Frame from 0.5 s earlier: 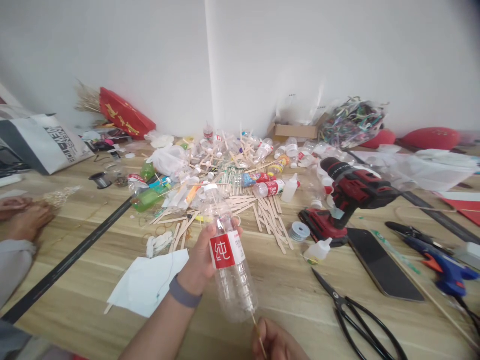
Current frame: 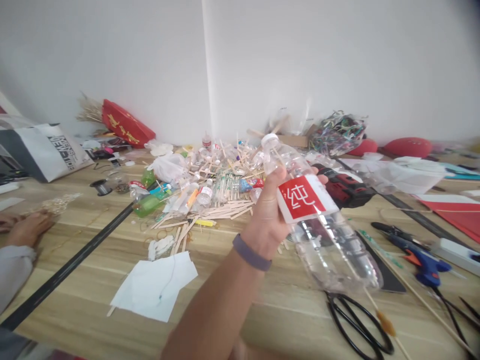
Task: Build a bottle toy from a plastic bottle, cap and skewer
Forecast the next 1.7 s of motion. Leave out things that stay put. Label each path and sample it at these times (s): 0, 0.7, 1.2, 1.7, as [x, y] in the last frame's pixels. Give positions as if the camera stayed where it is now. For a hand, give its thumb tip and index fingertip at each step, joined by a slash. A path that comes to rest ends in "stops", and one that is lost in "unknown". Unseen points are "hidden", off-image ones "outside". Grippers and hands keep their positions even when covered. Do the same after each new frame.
clear bottle toy with red label and skewer: [315, 215] [201, 267] [226, 305] [227, 255]
left hand: [284, 164]/[312, 172] [216, 231]/[228, 235] [239, 323]/[255, 315] [231, 236]/[238, 242]

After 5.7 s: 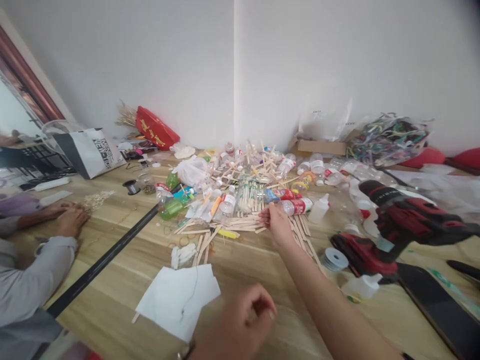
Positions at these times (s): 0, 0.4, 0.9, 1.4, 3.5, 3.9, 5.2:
clear plastic bottle with red and white label: [227, 205] [227, 205] [231, 203] [287, 350] outside outside outside
white bottle cap: hidden hidden hidden [358, 326] outside outside hidden
left hand: [268, 309]/[273, 312] [231, 217]/[227, 213] [237, 214]/[225, 201] outside/[264, 322] outside unknown
right hand: [259, 206]/[258, 206] [289, 319]/[284, 347] unknown

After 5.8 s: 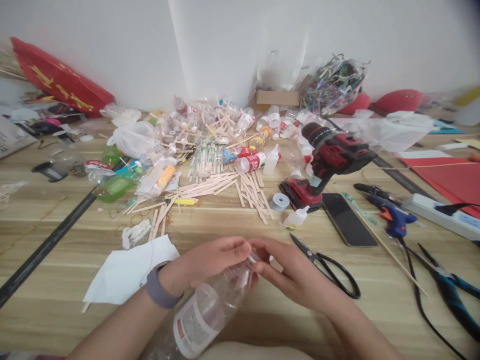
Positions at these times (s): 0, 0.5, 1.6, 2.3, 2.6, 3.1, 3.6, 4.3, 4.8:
clear plastic bottle with red and white label: [203, 314] [206, 301] [202, 301] [200, 303] [200, 304] [201, 314] [200, 320] [198, 325] [190, 323]
white plastic bottle neck ring: [252, 260] [252, 244] [245, 240] [247, 239] [245, 240] [247, 240] [246, 240] [246, 241] [258, 228]
left hand: [253, 243]/[258, 261] [244, 268]/[251, 235] [222, 249]/[248, 242] [227, 251]/[247, 242] [234, 252]/[243, 240] [237, 261]/[238, 236] [241, 263]/[238, 237] [237, 267]/[238, 237] [239, 270]/[246, 259]
right hand: [253, 264]/[242, 252] [258, 249]/[250, 237] [257, 245]/[252, 244] [259, 245]/[247, 245] [258, 243]/[251, 241] [256, 243]/[250, 250] [254, 241]/[249, 250] [256, 244]/[249, 250] [260, 224]/[261, 230]

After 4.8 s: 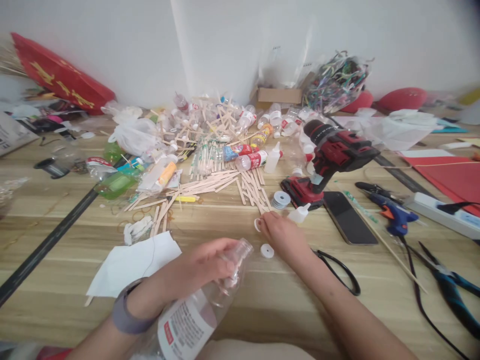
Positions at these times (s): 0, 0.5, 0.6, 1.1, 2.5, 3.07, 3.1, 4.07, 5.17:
clear plastic bottle with red and white label: [192, 316] [189, 314] [190, 317] [184, 301] [189, 199] [198, 193] stops
white bottle cap: [267, 251] [267, 251] [267, 251] [266, 250] [267, 251] [254, 268] [255, 269] [260, 265] [238, 236]
black scissors: [333, 268] [333, 268] [333, 268] [333, 268] [333, 268] [333, 268] [333, 268] hidden [300, 247]
left hand: [240, 266]/[247, 255] [236, 262]/[243, 253] [238, 264]/[245, 258] [226, 258]/[230, 238] [205, 214]/[181, 191] [250, 260]/[253, 252] [254, 261]/[258, 256] [269, 267]/[266, 268] [236, 237]/[233, 244]
right hand: [261, 221]/[261, 227] [255, 226]/[249, 226] [248, 239]/[239, 238] [268, 248]/[264, 241] [265, 254]/[265, 250] [251, 277]/[251, 261] [250, 279]/[250, 262] unknown

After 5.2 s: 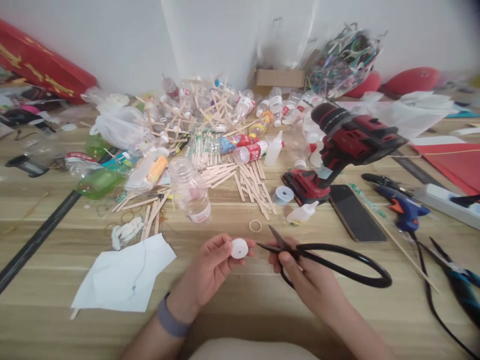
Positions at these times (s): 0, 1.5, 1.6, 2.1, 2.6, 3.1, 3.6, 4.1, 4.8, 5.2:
black scissors: [311, 257] [281, 266] [273, 280] [278, 277] [279, 264] [268, 291] [272, 281] [270, 284] [265, 261] [264, 278]
left hand: [235, 244]/[233, 251] [247, 256]/[248, 244] [244, 247]/[245, 245] [246, 249]/[246, 246] [247, 259]/[247, 244] [235, 240]/[245, 258] [230, 252]/[239, 252] [229, 251]/[237, 249] [227, 243]/[240, 251] [226, 241]/[240, 249]
right hand: [281, 251]/[269, 253] [260, 263]/[263, 282] [262, 258]/[261, 265] [260, 258]/[260, 269] [256, 261]/[262, 287] [271, 259]/[267, 269] [244, 268]/[251, 302] [241, 266]/[247, 299] [244, 263]/[250, 285] [246, 260]/[251, 274]

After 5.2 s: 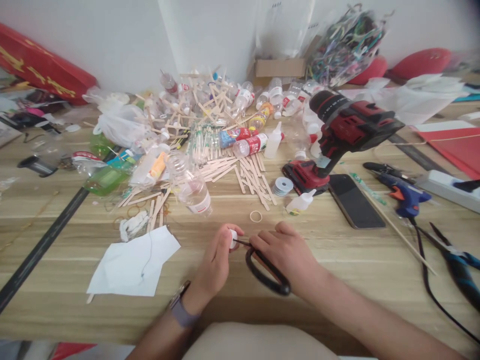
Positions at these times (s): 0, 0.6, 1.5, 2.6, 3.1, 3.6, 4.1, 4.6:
black scissors: [262, 260] [261, 263] [259, 269] [262, 263] [260, 267] [257, 246] [253, 261] [258, 243]
left hand: [226, 229]/[241, 237] [225, 231]/[240, 235] [223, 234]/[237, 234] [223, 228]/[234, 241] [224, 231]/[234, 234] [228, 228]/[240, 245] [231, 225]/[234, 246] [225, 224]/[235, 243]

